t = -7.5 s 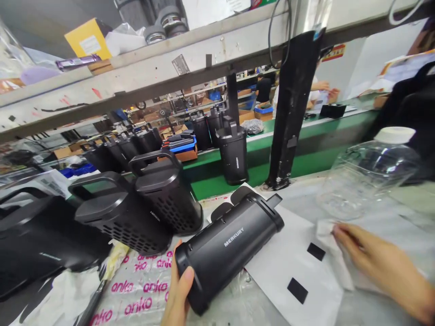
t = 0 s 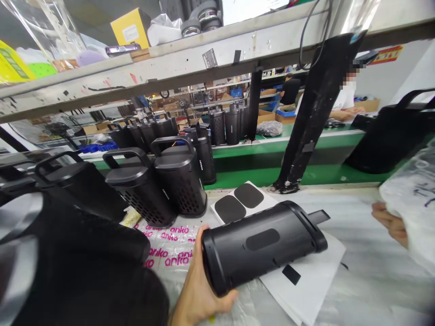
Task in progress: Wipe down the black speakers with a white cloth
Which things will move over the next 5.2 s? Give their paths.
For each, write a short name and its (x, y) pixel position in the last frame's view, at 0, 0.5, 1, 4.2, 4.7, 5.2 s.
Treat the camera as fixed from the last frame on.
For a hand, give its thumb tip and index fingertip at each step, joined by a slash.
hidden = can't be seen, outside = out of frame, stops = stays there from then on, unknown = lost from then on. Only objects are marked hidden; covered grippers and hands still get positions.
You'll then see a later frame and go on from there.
black Merkury speaker: (262, 246) (263, 246) (252, 244) hidden (272, 252) (272, 251)
white cloth: hidden hidden (256, 218) (332, 218) (305, 231) (277, 243)
left hand: (226, 287)/(200, 229) (226, 282)/(202, 227) (223, 261)/(202, 222) unknown

